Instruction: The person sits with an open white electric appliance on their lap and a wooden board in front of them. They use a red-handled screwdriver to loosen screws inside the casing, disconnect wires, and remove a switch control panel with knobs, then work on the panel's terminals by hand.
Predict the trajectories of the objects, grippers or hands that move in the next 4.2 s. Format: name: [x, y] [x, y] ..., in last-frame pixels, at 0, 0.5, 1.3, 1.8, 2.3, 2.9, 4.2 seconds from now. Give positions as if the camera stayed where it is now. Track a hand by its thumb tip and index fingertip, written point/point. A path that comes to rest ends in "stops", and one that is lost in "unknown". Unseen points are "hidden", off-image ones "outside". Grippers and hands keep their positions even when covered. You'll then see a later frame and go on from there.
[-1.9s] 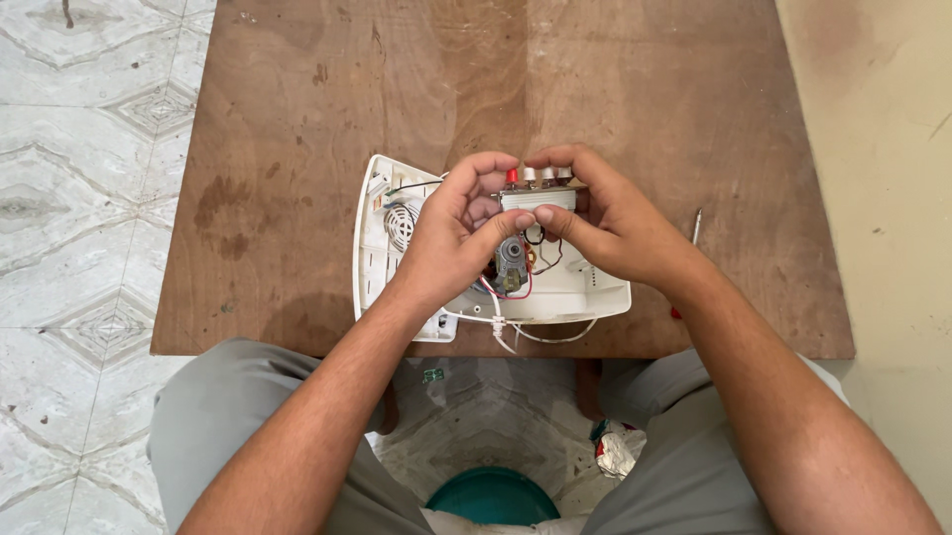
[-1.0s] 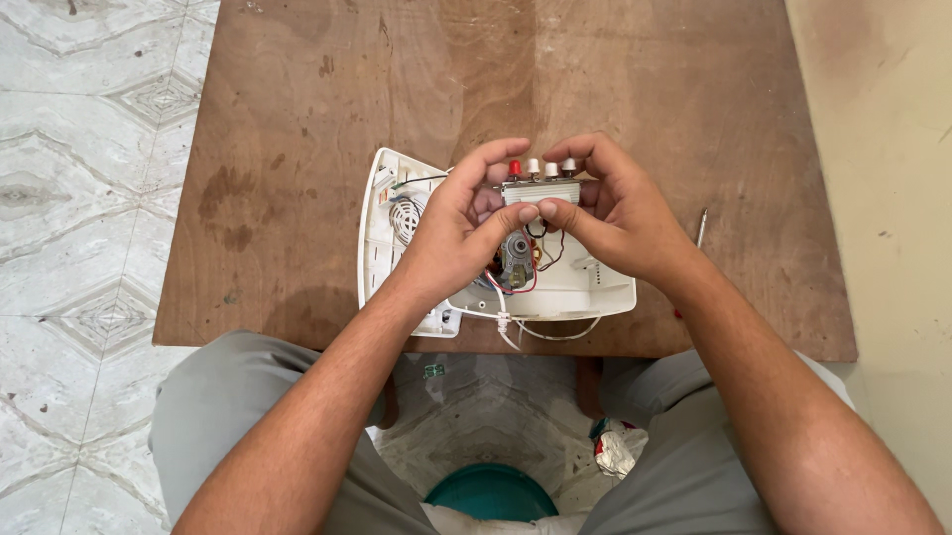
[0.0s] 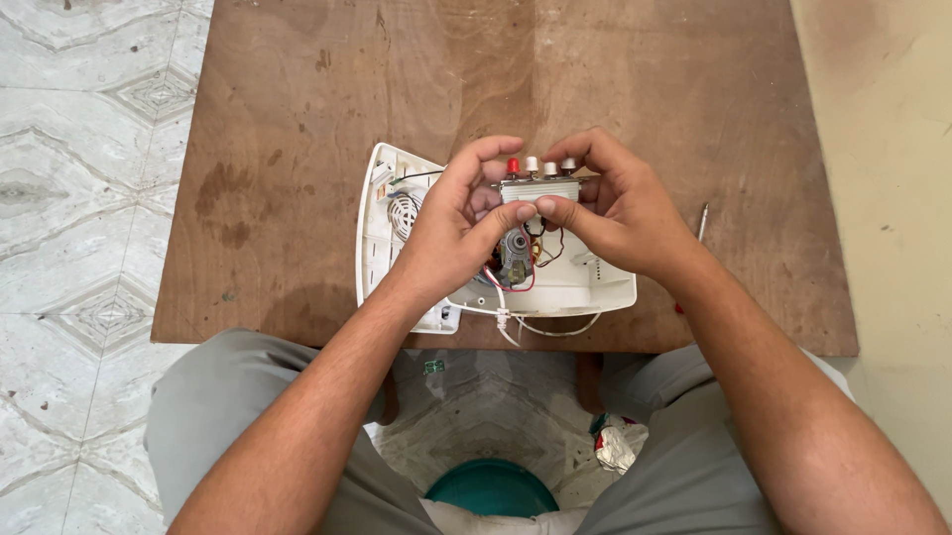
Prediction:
left hand: [524, 208]/[518, 144] [523, 205]/[518, 161] [523, 208]/[516, 151] [525, 208]/[520, 166] [521, 202]/[512, 144] [521, 204]/[514, 159] [521, 201]/[514, 150]
right hand: [546, 203]/[549, 164] [545, 203]/[544, 155] [541, 205]/[534, 159] [543, 207]/[534, 155] [546, 199]/[566, 151] stops

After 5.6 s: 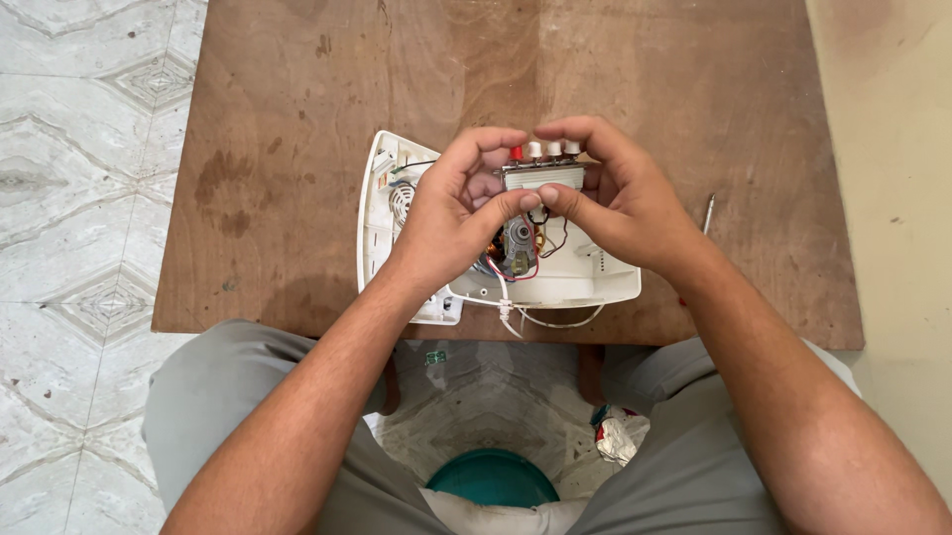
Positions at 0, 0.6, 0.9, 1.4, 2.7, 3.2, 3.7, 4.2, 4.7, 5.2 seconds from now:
switch panel with red and white push buttons: [543, 171] [544, 173] [546, 171] [540, 166] [542, 169] [543, 166] [554, 165] [554, 163] [557, 158] [549, 152]
left hand: [527, 196]/[521, 141] [528, 197]/[522, 148] [530, 195]/[524, 140] [523, 190]/[511, 126] [524, 191]/[515, 126] [526, 189]/[520, 135] [538, 189]/[532, 122] [537, 185]/[530, 128] [540, 187]/[534, 121] [536, 176]/[524, 118]
right hand: [546, 193]/[542, 138] [546, 193]/[539, 147] [549, 193]/[547, 134] [547, 183]/[575, 131] [545, 186]/[551, 140] [545, 185]/[548, 134] [553, 183]/[547, 133] [551, 180]/[548, 137] [559, 180]/[573, 103] [559, 168]/[592, 123]

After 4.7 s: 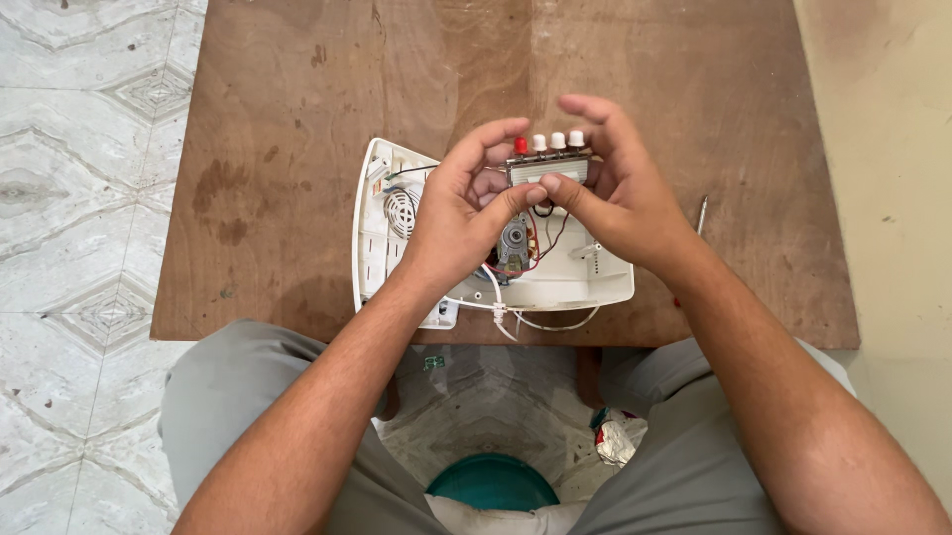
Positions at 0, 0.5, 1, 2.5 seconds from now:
right hand: [549, 183]/[561, 108] [549, 172]/[582, 127] [549, 164]/[569, 149] [551, 186]/[573, 130]

